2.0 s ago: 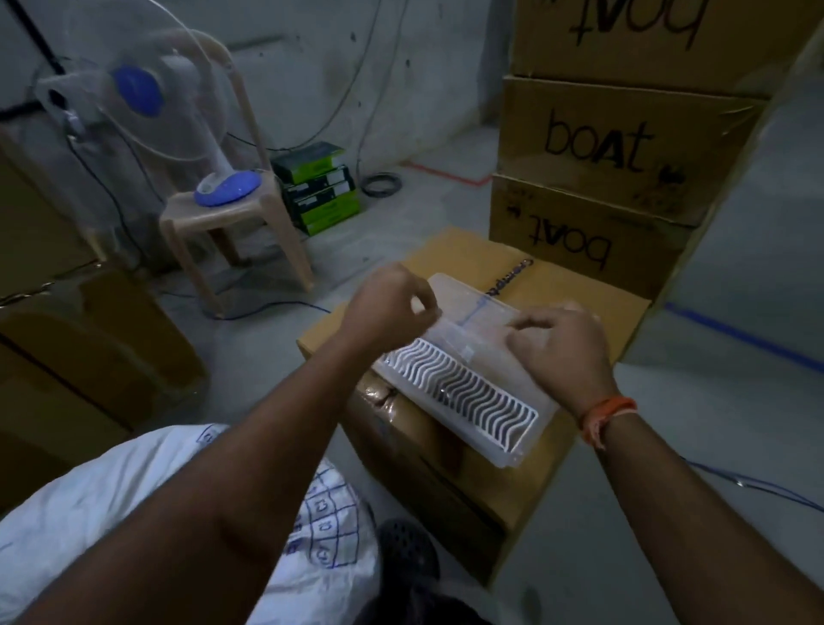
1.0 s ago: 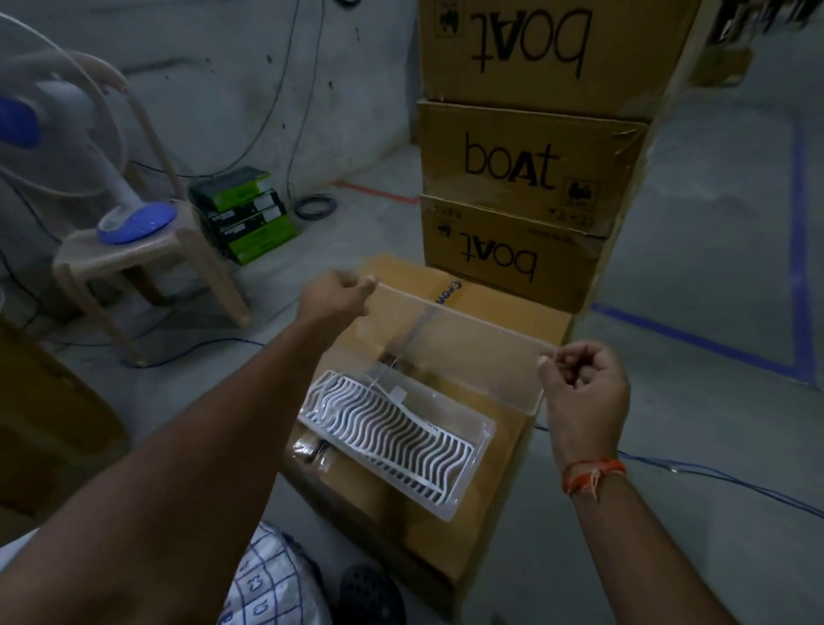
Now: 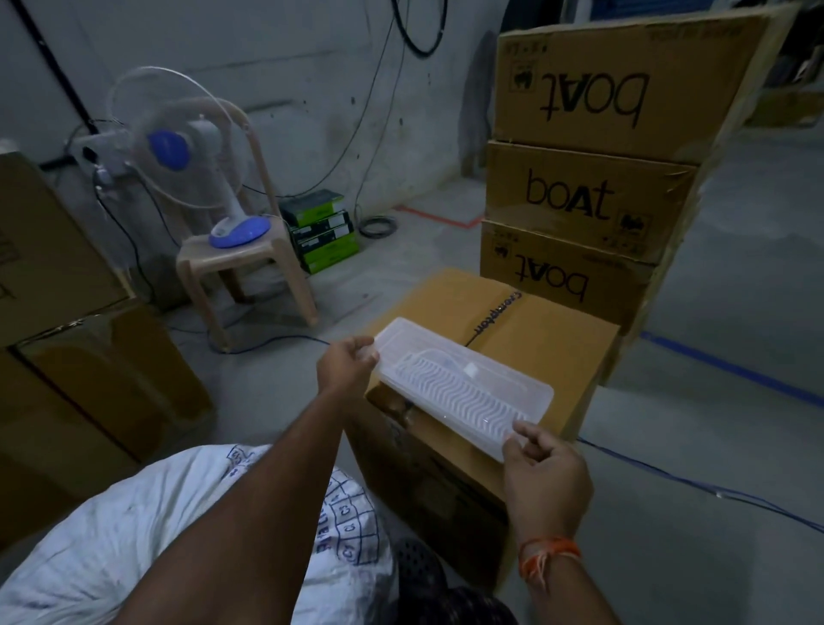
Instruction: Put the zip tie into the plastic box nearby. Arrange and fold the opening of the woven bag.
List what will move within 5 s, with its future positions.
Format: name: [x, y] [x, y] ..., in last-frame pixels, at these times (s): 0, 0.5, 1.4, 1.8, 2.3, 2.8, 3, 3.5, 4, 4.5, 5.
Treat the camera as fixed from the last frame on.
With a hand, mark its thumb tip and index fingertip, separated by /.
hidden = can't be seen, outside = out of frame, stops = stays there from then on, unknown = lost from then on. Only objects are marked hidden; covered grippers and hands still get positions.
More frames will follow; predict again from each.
clear plastic box lid: [457, 384] [461, 387] [457, 385] [460, 380] [453, 368] [455, 339] stops
white woven bag: [206, 548] [206, 548] [206, 548] [206, 548] [206, 548] outside outside outside outside outside outside
left hand: [375, 352]/[370, 340] [389, 335]/[389, 326] [382, 346]/[383, 336] [430, 390]/[415, 373] [357, 424]/[348, 399] outside outside outside outside outside outside
right hand: [506, 434]/[509, 421] [517, 413]/[519, 407] [512, 380]/[511, 372] [477, 369]/[467, 362] [447, 380]/[437, 370] outside outside outside outside outside/[126, 596] [190, 622]/[227, 553]

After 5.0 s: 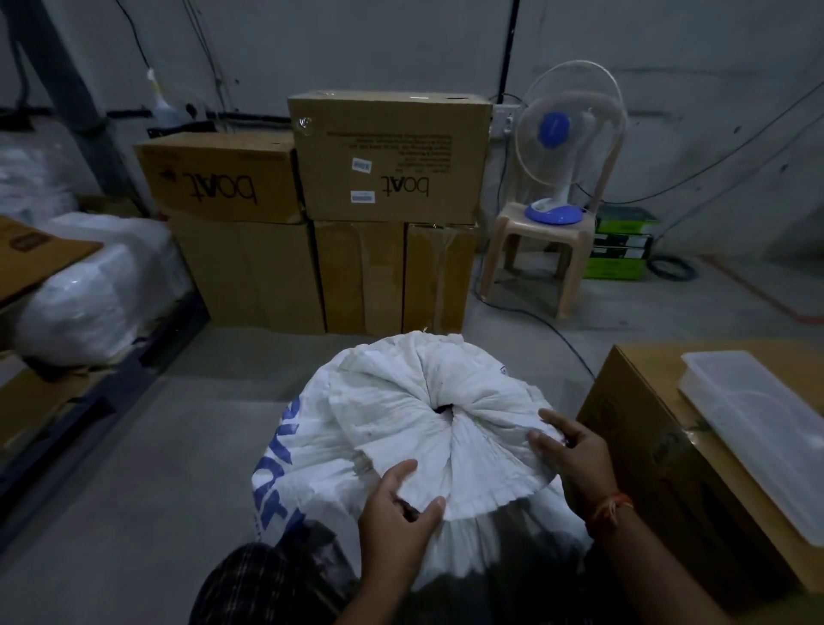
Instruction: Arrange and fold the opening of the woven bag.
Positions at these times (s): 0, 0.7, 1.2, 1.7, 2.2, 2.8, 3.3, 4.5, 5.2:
white woven bag: [425, 457] [433, 463] [430, 460] [433, 478] [430, 463] [432, 443] [445, 438] [436, 460] [439, 477]
left hand: [443, 504]/[422, 466] [456, 519]/[445, 484] [415, 472]/[406, 440] [465, 566]/[444, 513] [376, 432]/[372, 418] [374, 419]/[358, 386] [357, 432]/[338, 389] [399, 550]/[420, 461] outside/[501, 615]
right hand: [522, 428]/[536, 412] [500, 480]/[508, 455] [463, 498]/[468, 485] [533, 519]/[534, 482] [504, 413]/[499, 403] [483, 391]/[467, 369] [532, 377]/[528, 357] [469, 493]/[440, 465] [577, 623]/[559, 576]

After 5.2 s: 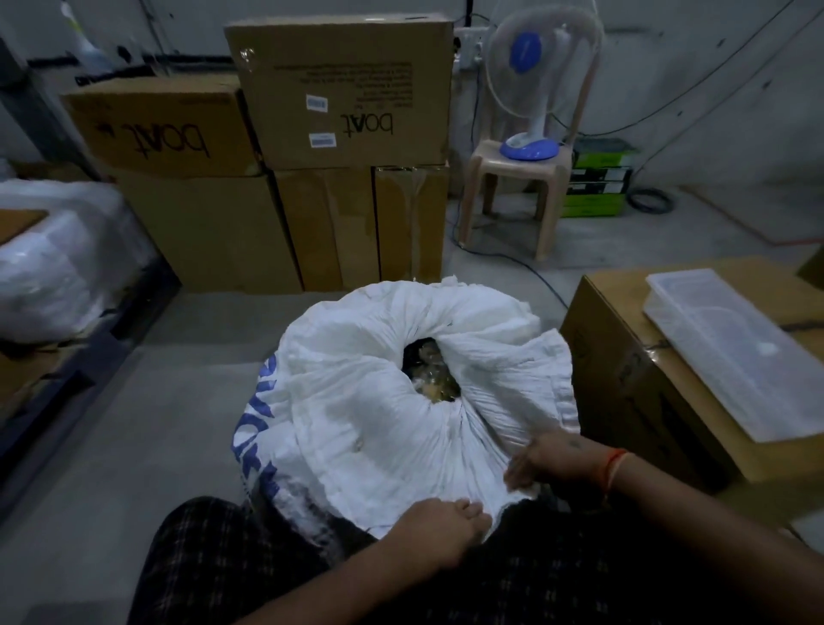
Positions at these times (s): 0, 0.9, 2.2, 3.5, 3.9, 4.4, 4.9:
white woven bag: [409, 412] [426, 388] [414, 383] [405, 428] [407, 430] [401, 420] [404, 417]
left hand: [467, 544]/[472, 528] [406, 308]/[404, 301] [330, 319]/[339, 305] [351, 526]/[322, 480] [362, 524]/[327, 471] [325, 397]/[317, 382] [337, 406]/[340, 389]
right hand: [538, 526]/[526, 490] [475, 375]/[490, 367] [510, 343]/[517, 325] [463, 556]/[465, 551] [480, 543]/[448, 504] [491, 379]/[490, 371] [503, 398]/[510, 388]

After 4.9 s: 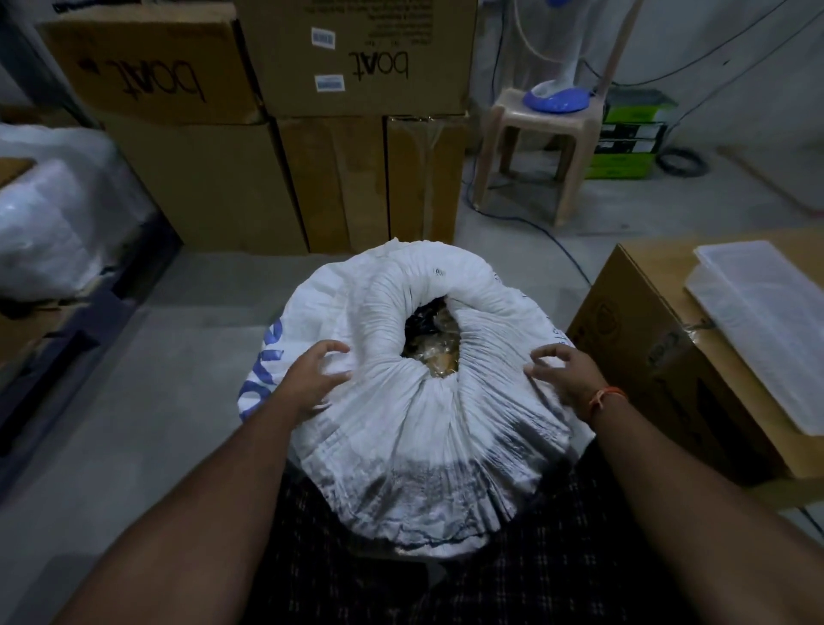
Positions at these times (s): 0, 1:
white woven bag: [418, 393] [431, 375]
left hand: [348, 380]/[351, 362] [360, 284]/[364, 272]
right hand: [525, 376]/[532, 366] [485, 280]/[480, 274]

